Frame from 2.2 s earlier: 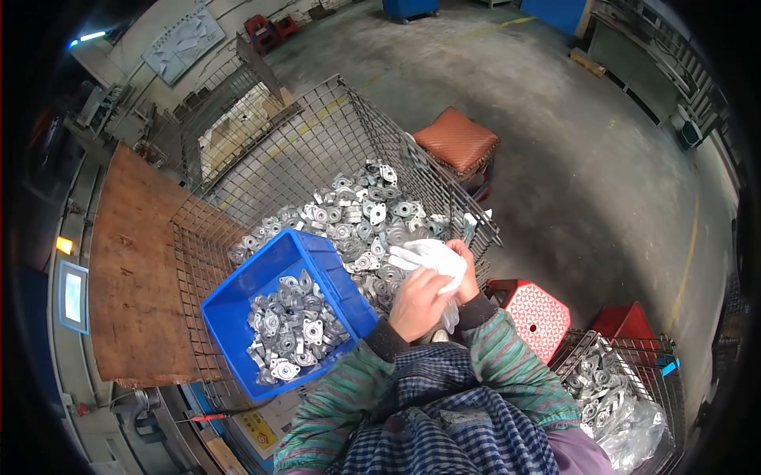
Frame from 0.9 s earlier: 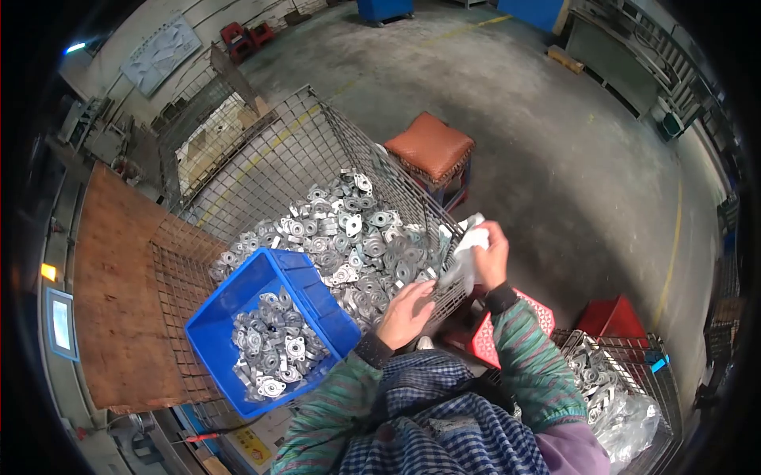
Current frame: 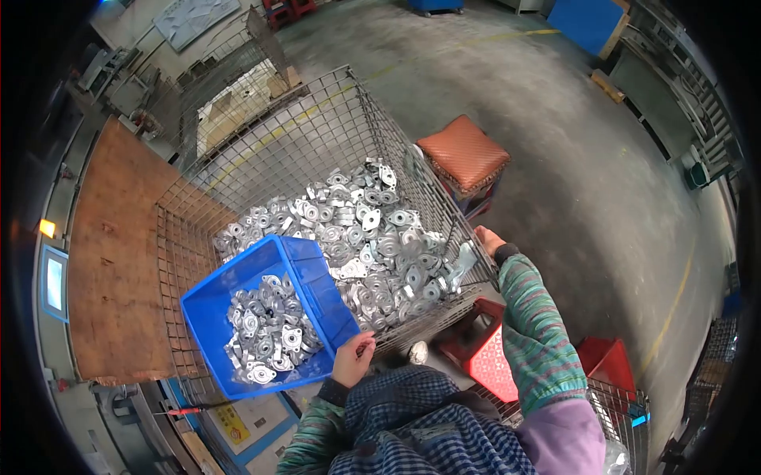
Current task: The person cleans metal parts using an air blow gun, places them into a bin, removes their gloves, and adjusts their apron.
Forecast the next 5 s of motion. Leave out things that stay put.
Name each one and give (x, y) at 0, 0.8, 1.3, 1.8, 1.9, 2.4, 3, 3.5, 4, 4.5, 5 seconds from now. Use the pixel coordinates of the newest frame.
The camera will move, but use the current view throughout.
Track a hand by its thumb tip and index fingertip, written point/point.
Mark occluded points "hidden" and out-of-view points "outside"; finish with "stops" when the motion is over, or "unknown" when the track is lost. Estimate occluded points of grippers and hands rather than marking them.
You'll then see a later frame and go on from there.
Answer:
red air blow gun: (183, 411) (183, 411) (183, 411) (183, 411) (183, 411) (182, 398) outside outside outside outside outside
left hand: (372, 345)/(371, 333) (342, 332)/(343, 326) (185, 389)/(202, 377) (211, 467)/(212, 462) outside outside outside outside outside outside outside
right hand: (470, 247)/(473, 236) (431, 232)/(431, 224) (246, 364)/(255, 365) (194, 424)/(191, 416) (192, 421)/(185, 407) (186, 403)/(179, 393) outside outside outside outside outside

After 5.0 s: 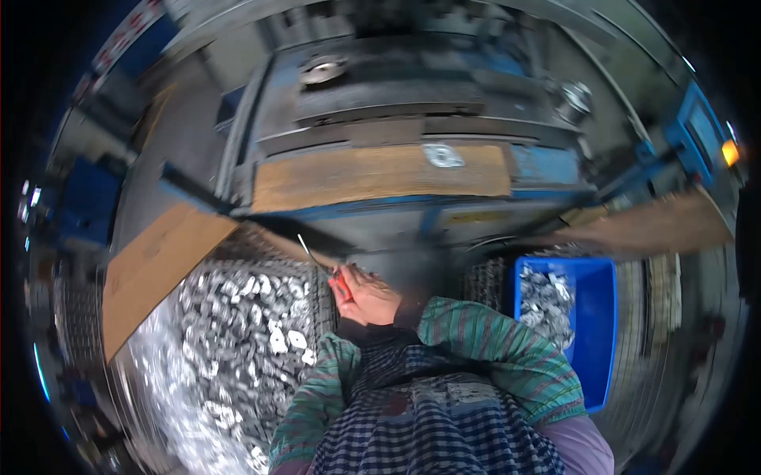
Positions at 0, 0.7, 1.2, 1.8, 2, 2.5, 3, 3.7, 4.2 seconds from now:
red air blow gun: (340, 284) (505, 375) (532, 360) (523, 335) (519, 326) (565, 238) (571, 214) (542, 183) (540, 188)
left hand: (349, 287)/(334, 273) (509, 388)/(538, 375) (543, 363)/(544, 354) (526, 333)/(526, 328) (523, 324)/(523, 319) (584, 247)/(578, 230) (586, 222)/(580, 204) (549, 202)/(545, 174) (443, 363)/(446, 359)
right hand: (349, 301)/(345, 267) (563, 332)/(562, 332) (563, 323)/(561, 328) (571, 306)/(566, 301) (578, 305)/(574, 300) (558, 341)/(543, 337) (548, 376)/(536, 373) (527, 367)/(522, 362) (500, 386)/(497, 374)

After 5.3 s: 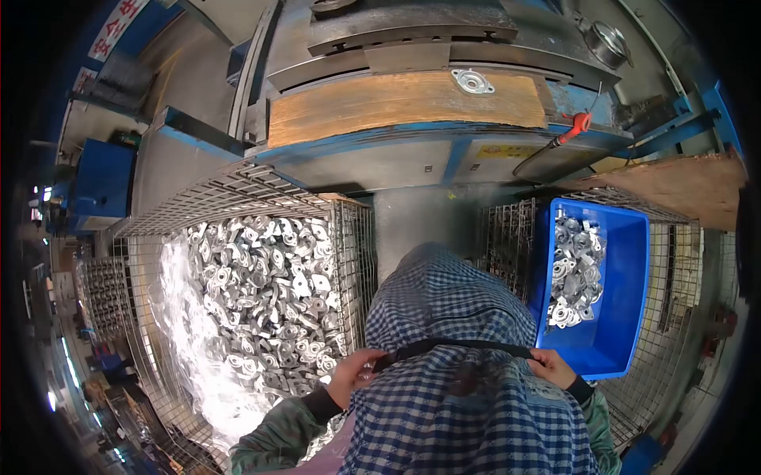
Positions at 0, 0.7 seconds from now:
left hand: (381, 377)/(380, 350) (416, 357)/(424, 337)
right hand: (521, 363)/(523, 371) (448, 339)/(443, 319)

